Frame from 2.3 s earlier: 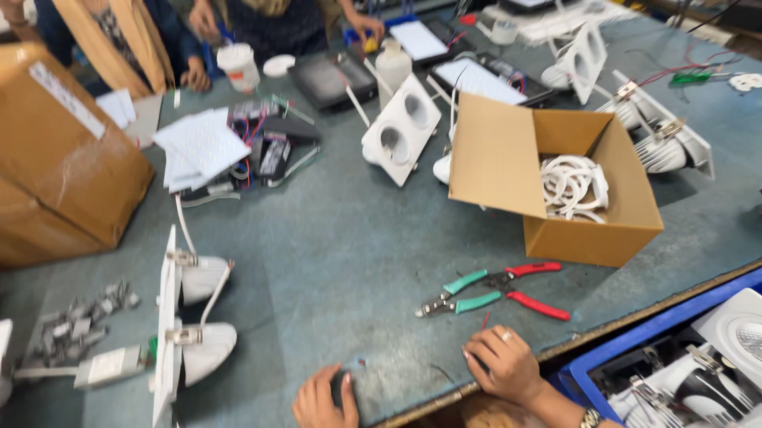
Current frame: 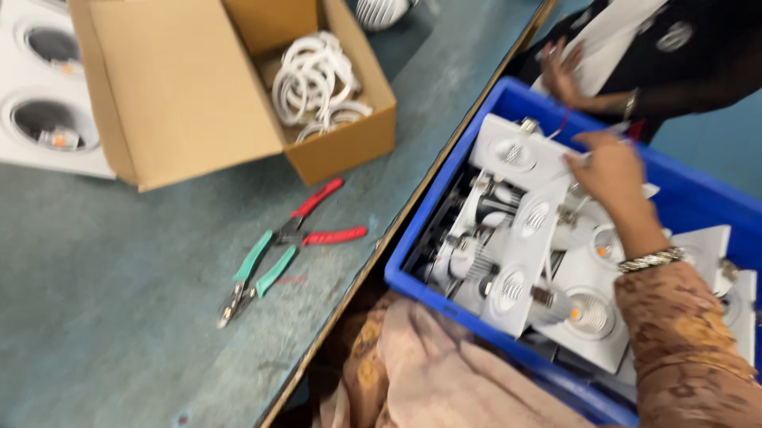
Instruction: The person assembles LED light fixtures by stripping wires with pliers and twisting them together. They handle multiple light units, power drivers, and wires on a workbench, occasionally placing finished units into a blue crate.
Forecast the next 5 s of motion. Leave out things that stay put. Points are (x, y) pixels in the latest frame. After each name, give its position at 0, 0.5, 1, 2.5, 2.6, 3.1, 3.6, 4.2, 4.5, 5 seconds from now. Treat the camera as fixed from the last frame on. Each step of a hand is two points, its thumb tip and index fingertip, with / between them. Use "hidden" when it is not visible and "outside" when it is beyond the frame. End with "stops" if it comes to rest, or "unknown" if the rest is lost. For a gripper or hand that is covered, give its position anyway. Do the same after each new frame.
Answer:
white twin LED downlight fixture: (557, 166) (549, 163) (539, 105) (110, 366) (77, 372) (77, 372) (77, 372) outside outside outside
right hand: (558, 156)/(570, 139) (534, 161)/(548, 144) (532, 116)/(541, 91) (84, 361)/(58, 336) (103, 335)/(66, 310) (317, 224)/(314, 219) (300, 277)/(288, 260) (192, 323)/(150, 294) (243, 264)/(214, 227) (255, 267)/(240, 253)

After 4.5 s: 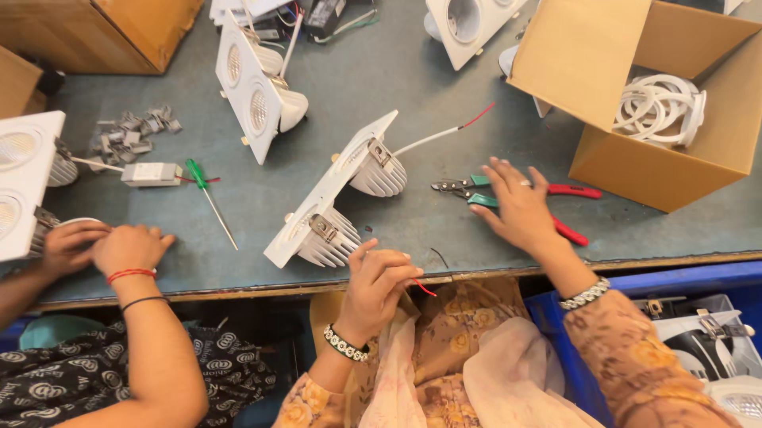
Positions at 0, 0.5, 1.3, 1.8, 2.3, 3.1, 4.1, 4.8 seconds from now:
white twin LED downlight fixture: (341, 193) (332, 212) (336, 215) (348, 211) (325, 216) (320, 216) (336, 210) (318, 222)
red-handled wire cutters: (567, 210) (567, 210) (541, 218) (547, 224) (433, 279) (422, 282) (493, 242) (491, 246)
left hand: (413, 278)/(416, 271) (406, 249)/(407, 239) (416, 258)/(412, 253) (408, 248)/(407, 247) (387, 263)/(390, 256) (388, 268)/(388, 259) (411, 268)/(410, 259) (437, 170)/(440, 163)
right hand: (476, 209)/(489, 169) (480, 218)/(483, 200) (542, 234)/(563, 194) (541, 235)/(560, 204) (428, 298)/(436, 247) (418, 298)/(430, 248) (473, 253)/(473, 230) (468, 259)/(469, 228)

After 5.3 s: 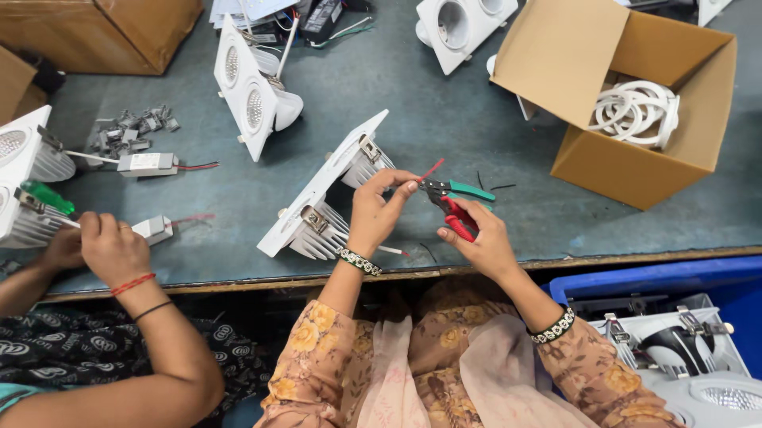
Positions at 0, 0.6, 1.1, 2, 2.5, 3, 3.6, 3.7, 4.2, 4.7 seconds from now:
white twin LED downlight fixture: (331, 188) (323, 184) (322, 186) (314, 194) stops
red-handled wire cutters: (454, 214) (448, 204) (450, 207) (506, 168) stops
left hand: (413, 186)/(414, 180) (412, 187)/(411, 181) (413, 189)/(413, 182) (410, 252)/(410, 246) (333, 283)/(333, 278) (350, 294)/(346, 285) (383, 264)/(384, 246) (387, 254)/(386, 242) (386, 250)/(385, 243) (381, 261)/(381, 256)
right hand: (438, 232)/(451, 200) (439, 222)/(454, 187) (438, 223)/(456, 193) (503, 200)/(526, 182) (445, 245)/(450, 231) (439, 239)/(442, 227) (444, 233)/(446, 222) stops

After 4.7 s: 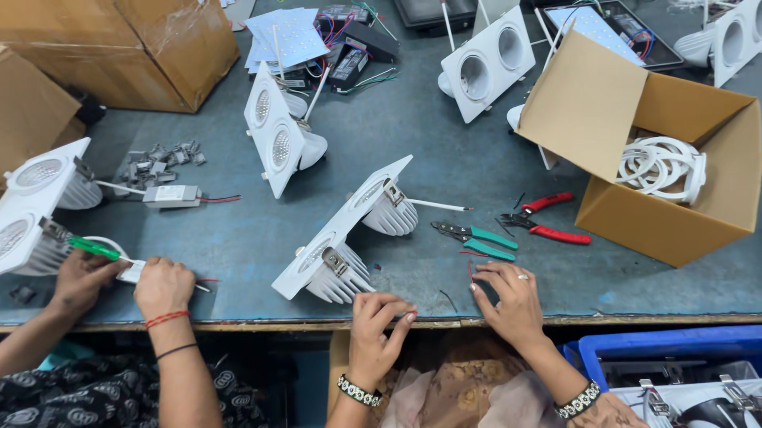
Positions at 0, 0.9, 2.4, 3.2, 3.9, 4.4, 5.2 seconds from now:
green-handled wire stripper: (475, 239) (475, 239) (475, 239) (475, 239) (475, 239) (475, 239) (502, 253)
left hand: (410, 316)/(411, 310) (417, 291)/(415, 287) (418, 280)/(414, 277) (423, 298)/(413, 291) (421, 293)/(418, 290) (403, 277)/(398, 272) (392, 276)/(392, 270)
right hand: (475, 288)/(477, 278) (426, 290)/(425, 283) (431, 287)/(430, 286) (428, 291)/(430, 290) (430, 292)/(429, 290) (478, 260)/(491, 228) (513, 246)/(500, 274)

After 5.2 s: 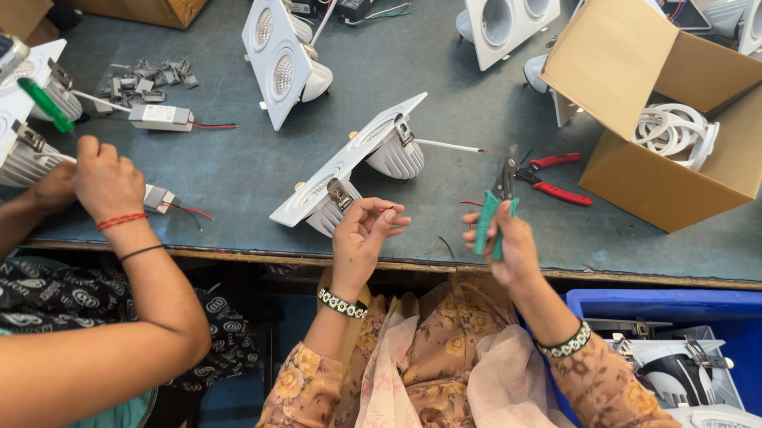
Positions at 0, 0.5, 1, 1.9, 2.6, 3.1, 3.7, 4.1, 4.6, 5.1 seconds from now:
green-handled wire stripper: (497, 208) (466, 233) (423, 220) (426, 222) (429, 233) (417, 227) (415, 237) (410, 239) (408, 241) (410, 247)
left hand: (389, 213)/(390, 208) (390, 217)/(389, 213) (388, 222)/(389, 217) (389, 224)/(391, 220) (389, 226)/(392, 221) (378, 222)/(377, 220) (380, 215)/(378, 219) (377, 213)/(379, 224) (371, 211)/(377, 223) (378, 208)/(384, 220)
right hand: (509, 202)/(492, 228) (467, 246)/(454, 229) (439, 241)/(426, 214) (435, 236)/(430, 215) (421, 245)/(434, 235) (422, 244)/(428, 232) (406, 258)/(407, 263) (405, 259)/(408, 267) (407, 261)/(400, 285) (421, 254)/(408, 279)

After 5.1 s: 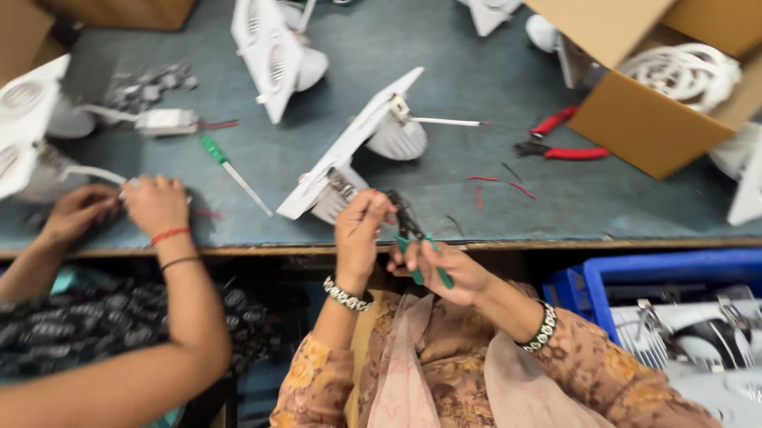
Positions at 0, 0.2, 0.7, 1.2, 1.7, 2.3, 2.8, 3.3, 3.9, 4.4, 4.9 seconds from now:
white twin LED downlight fixture: (357, 147) (357, 149) (355, 150) (354, 151) (352, 152) (348, 148) stops
green-handled wire stripper: (414, 238) (413, 236) (432, 215) (426, 229) (455, 209) (444, 200) (436, 190) (424, 203) (411, 197) (400, 201) (413, 199)
left hand: (378, 199)/(387, 211) (380, 199)/(391, 212) (391, 209)/(401, 214) (387, 210)/(397, 217) (380, 207)/(393, 210) (391, 208)/(394, 202) (378, 209)/(383, 209) (380, 215)/(385, 216) (375, 219)/(381, 224) stops
right hand: (428, 243)/(416, 269) (419, 249)/(412, 273) (443, 233)/(430, 212) (419, 255)/(431, 251) (455, 222)/(452, 243) (437, 223)/(445, 222) (434, 210)/(441, 199) (441, 216)/(416, 202) (437, 208)/(399, 203) (433, 209)/(391, 201) (425, 212)/(417, 200)

